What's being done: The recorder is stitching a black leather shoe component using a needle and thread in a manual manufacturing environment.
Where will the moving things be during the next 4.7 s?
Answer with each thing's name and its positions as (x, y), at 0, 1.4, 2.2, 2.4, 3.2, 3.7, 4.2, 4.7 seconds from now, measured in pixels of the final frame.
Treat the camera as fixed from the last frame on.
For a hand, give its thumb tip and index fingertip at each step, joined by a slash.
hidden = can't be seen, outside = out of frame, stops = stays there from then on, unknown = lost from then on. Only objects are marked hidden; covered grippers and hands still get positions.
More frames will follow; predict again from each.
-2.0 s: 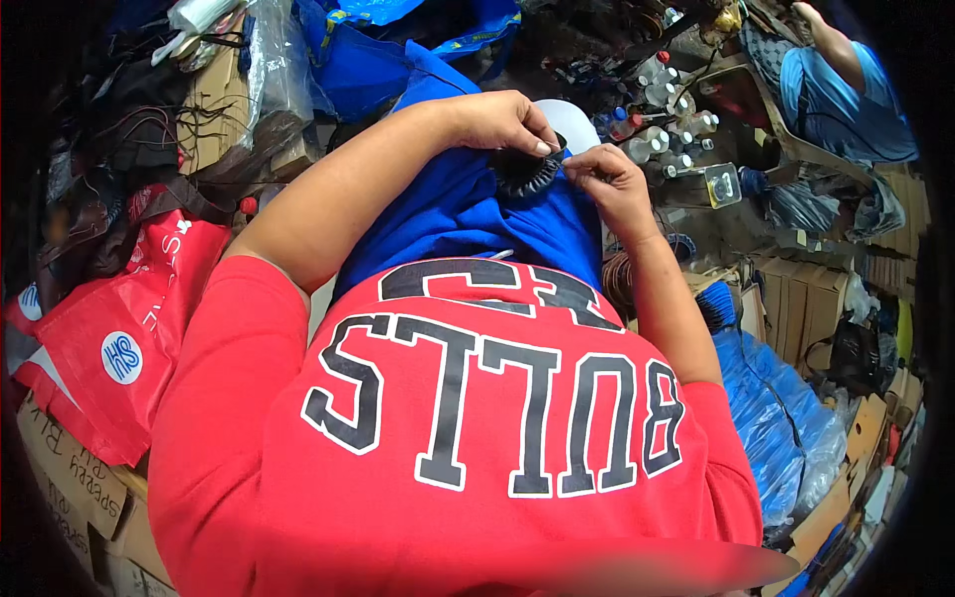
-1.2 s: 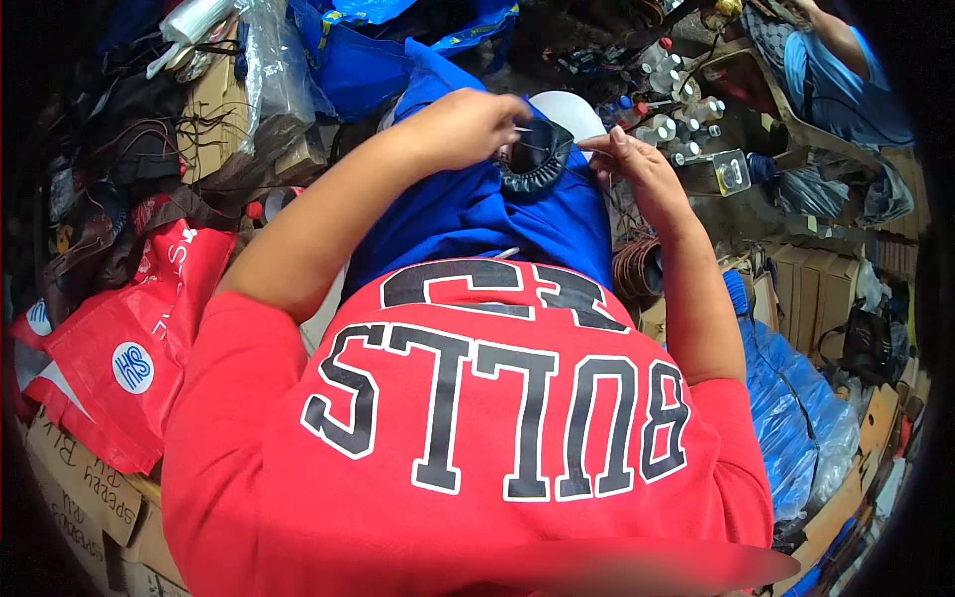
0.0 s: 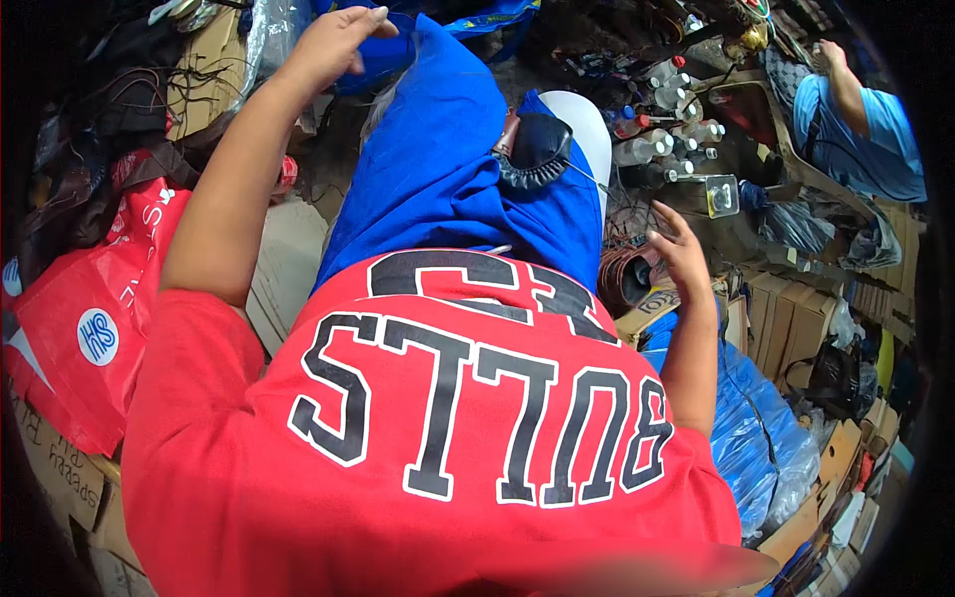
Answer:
metal sewing needle: hidden (566, 159) (572, 158) (567, 156) (564, 159) (532, 150) (543, 150) (546, 151)
black thread: (589, 178) hidden hidden hidden hidden (424, 77) (431, 69) (432, 69)
left hand: (395, 15)/(406, 42) (555, 144)/(562, 145) (561, 148)/(569, 146) (558, 147)/(569, 146) (546, 128)/(561, 110) (504, 144)/(514, 138) (516, 147)/(535, 140) (518, 144)/(536, 142)
right hand: (654, 222)/(654, 199) (585, 175)/(575, 162) (587, 174)/(582, 164) (582, 176)/(576, 162) (574, 176)/(572, 158) (571, 193)/(563, 168) (583, 174)/(567, 160) (586, 176)/(568, 160)

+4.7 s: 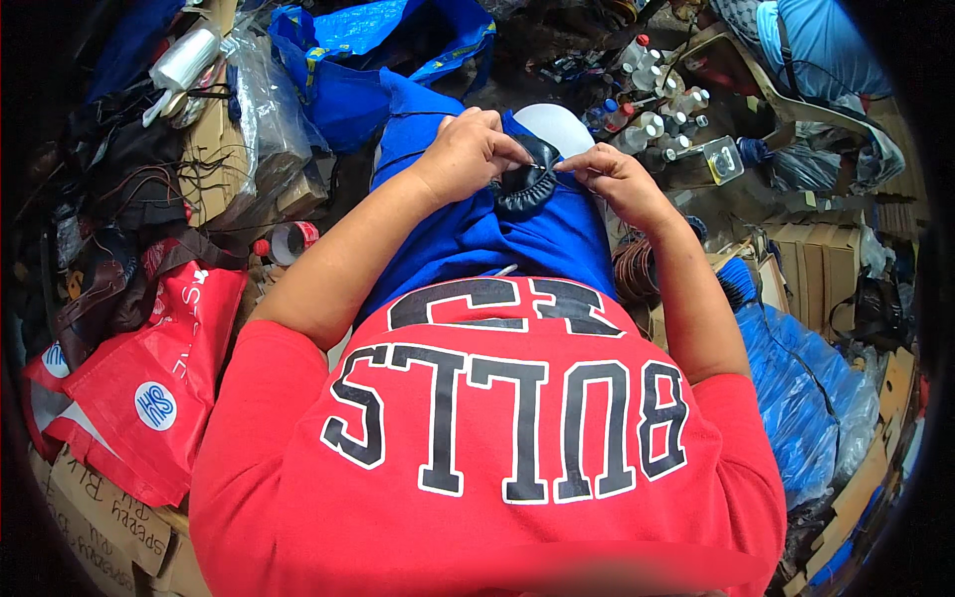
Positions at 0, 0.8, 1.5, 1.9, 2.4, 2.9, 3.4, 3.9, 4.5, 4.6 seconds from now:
metal sewing needle: (537, 166) (538, 165) (549, 172) (562, 166) hidden hidden hidden hidden hidden hidden
black thread: (413, 116) (414, 115) (422, 116) (418, 111) (576, 174) (425, 112) (575, 152) (588, 168) (567, 170) (562, 171)
left hand: (510, 166)/(525, 159) (495, 167)/(526, 160) (537, 177)/(538, 165) (511, 164)/(511, 152) (534, 169)/(537, 162) (522, 169)/(525, 162) (345, 95)/(354, 97) (270, 140)/(271, 131) (471, 149)/(481, 131) (486, 154)/(479, 150)
right hand: (580, 179)/(560, 168) (578, 185)/(558, 168) (562, 175)/(559, 170) (574, 171)/(582, 171) (615, 167)/(618, 170) (569, 174)/(570, 172) (683, 129)/(671, 125) (699, 191)/(694, 182) (599, 190)/(592, 169) (581, 179)/(579, 181)

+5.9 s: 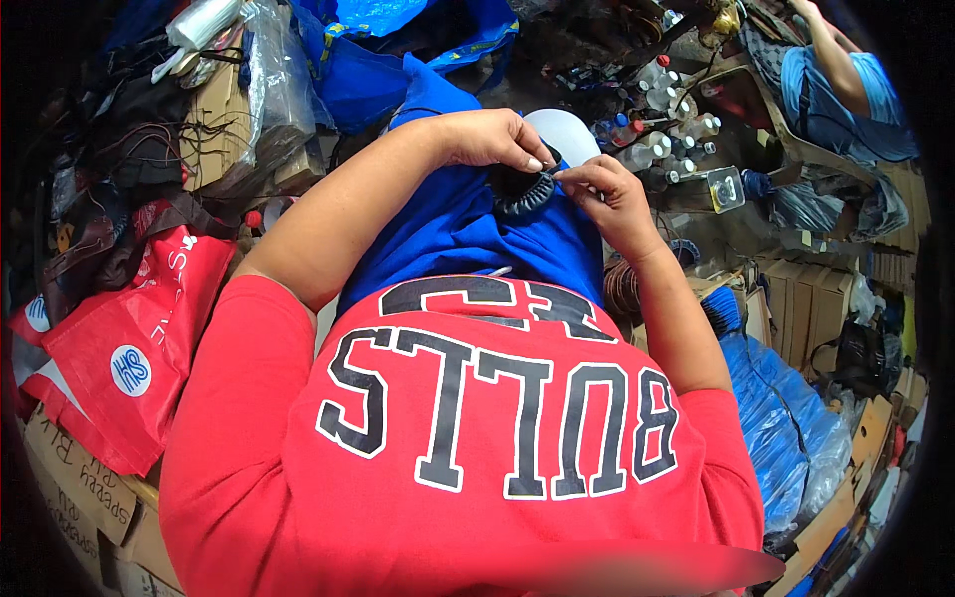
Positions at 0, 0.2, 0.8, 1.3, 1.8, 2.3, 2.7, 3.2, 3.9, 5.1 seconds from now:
black leather shoe upper: (524, 184) (524, 186) (526, 178) (523, 171) (523, 171) (534, 181) (539, 172) (542, 177) (539, 164) (534, 185)
metal sewing needle: (551, 176) (551, 177) (563, 166) (628, 149) hidden hidden hidden (587, 235) hidden hidden
black thread: hidden hidden hidden (576, 161) (594, 180) (419, 120) (398, 128) (398, 123) (406, 99) (427, 93)
left hand: (539, 174)/(551, 169) (535, 177)/(551, 173) (512, 156)/(517, 143) (496, 81)/(515, 108) (411, 82)/(420, 98) (495, 212)/(509, 188) (512, 189)/(511, 185) (506, 206)/(509, 190) (484, 189)/(504, 163) (576, 173)/(568, 162)
right hand: (570, 190)/(562, 178) (577, 193)/(562, 182) (575, 181)/(568, 170) (657, 129)/(626, 127) (642, 199)/(634, 190) (548, 164)/(555, 152) (551, 172)/(572, 168) (579, 206)/(589, 221) (574, 180)/(595, 191) (578, 204)/(590, 219)

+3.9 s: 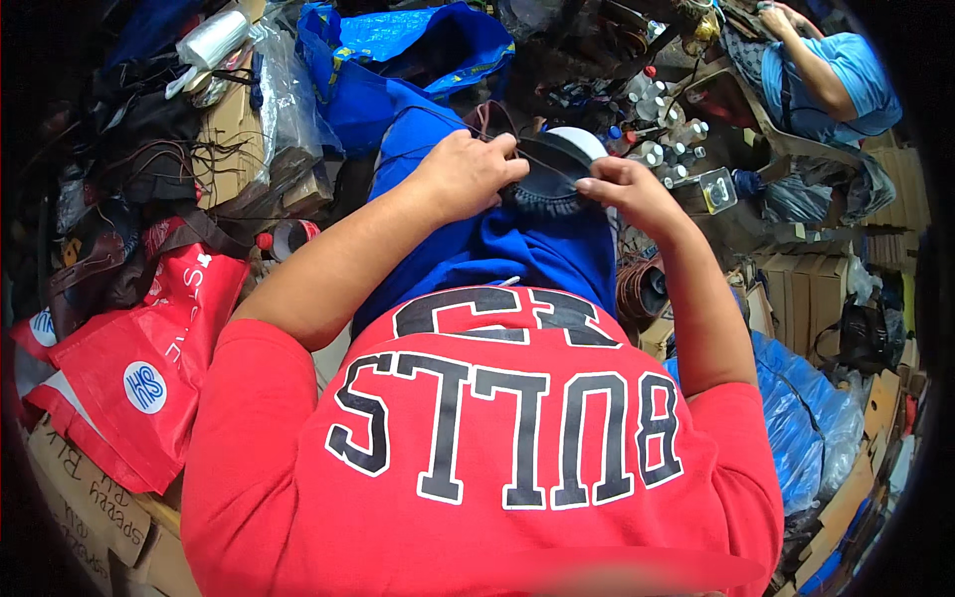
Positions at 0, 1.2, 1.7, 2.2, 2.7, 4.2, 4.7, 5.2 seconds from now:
black leather shoe upper: (546, 176) (542, 196) (539, 188) (532, 189) (537, 188) stops
metal sewing needle: hidden hidden (593, 206) (573, 190) (572, 184) (544, 189) (553, 185) (560, 189)
black thread: (418, 119) (438, 113) (579, 201) (436, 107) (433, 109) (409, 173) (410, 172) (429, 105)
left hand: (494, 203)/(512, 177) (580, 183)/(572, 173) (569, 175)/(569, 173) (551, 174)/(569, 174) (559, 175)/(573, 177) (519, 186)/(531, 178) (530, 182)/(547, 173) (534, 187)/(550, 179)
right hand: (580, 190)/(599, 199) (584, 212)/(596, 226) (616, 211)/(610, 199) (590, 202)/(585, 195) (586, 200)/(582, 188) (589, 224)/(579, 196) (592, 207)/(577, 193) (590, 207)/(575, 195)

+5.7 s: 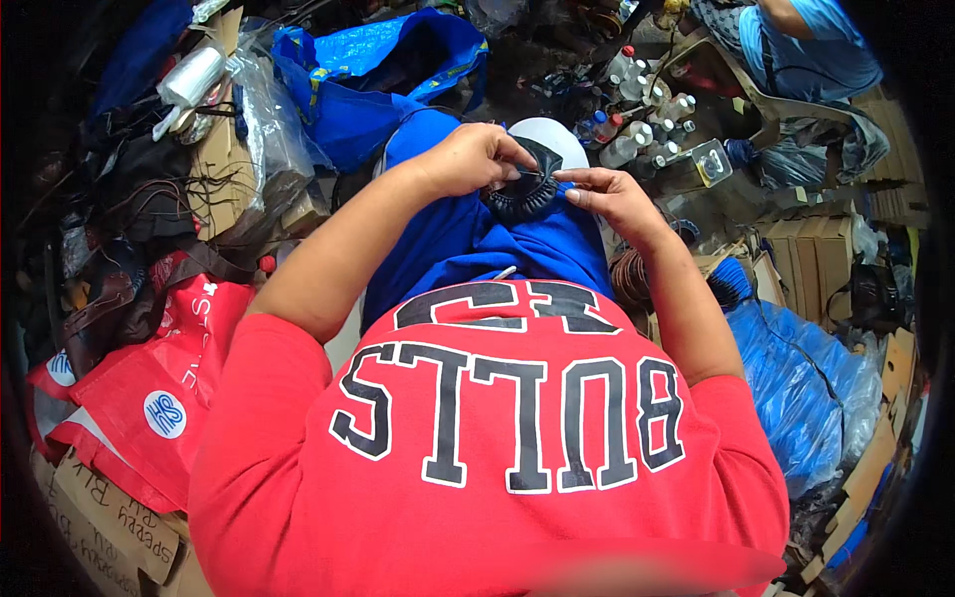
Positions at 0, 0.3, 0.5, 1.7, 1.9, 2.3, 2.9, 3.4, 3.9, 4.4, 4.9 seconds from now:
metal sewing needle: (543, 176) (560, 177) (549, 179) hidden hidden hidden hidden hidden hidden hidden (563, 167)
black thread: (410, 113) (397, 180) hidden hidden (546, 173) (579, 165) (599, 193) (565, 167) (568, 173) (581, 189) hidden
left hand: (515, 182)/(532, 171) (535, 181)/(540, 170) (539, 183)/(541, 175) (524, 176)/(523, 169) (466, 163)/(465, 156) (342, 77)/(348, 88) (122, 151)/(117, 153) (504, 183)/(513, 164) (521, 181)/(515, 168) (434, 150)/(433, 147) (548, 171)/(547, 154)
right hand: (568, 198)/(554, 179) (561, 188)/(554, 175) (557, 182)/(559, 179) (568, 184)/(566, 180) (584, 183)/(581, 180) (678, 120)/(662, 125) (786, 275)/(788, 274) (577, 185)/(567, 188) (578, 175)/(584, 196) (610, 183)/(610, 195) (581, 173)/(575, 163)

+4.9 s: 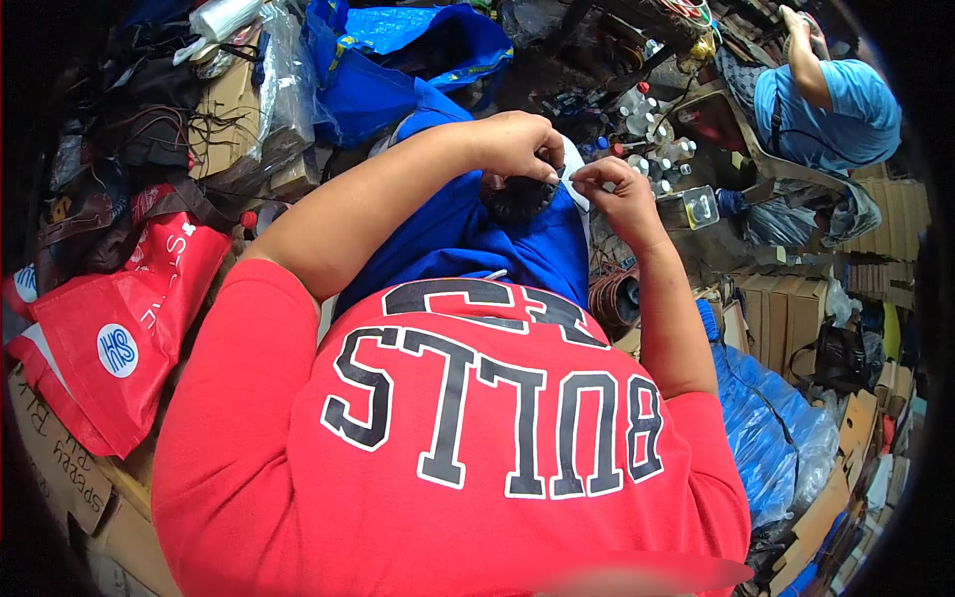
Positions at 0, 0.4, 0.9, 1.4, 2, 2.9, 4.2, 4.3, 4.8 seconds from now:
metal sewing needle: (566, 181) (557, 189) (550, 192) hidden hidden hidden (557, 197) stops
black thread: hidden hidden hidden hidden (567, 191) hidden (460, 244) stops
left hand: (552, 181)/(553, 166) (550, 180)/(549, 181) (539, 187)/(554, 190) (526, 166)/(532, 145) (490, 101)/(505, 120) (556, 180)/(551, 167) (536, 176)/(552, 181) stops
right hand: (582, 189)/(578, 179) (564, 199)/(563, 190) (571, 205)/(560, 198) (567, 192)/(563, 195) (641, 175)/(628, 191) (558, 202)/(570, 216) (581, 217)/(569, 203) (580, 220)/(569, 204) (574, 222)/(565, 205)

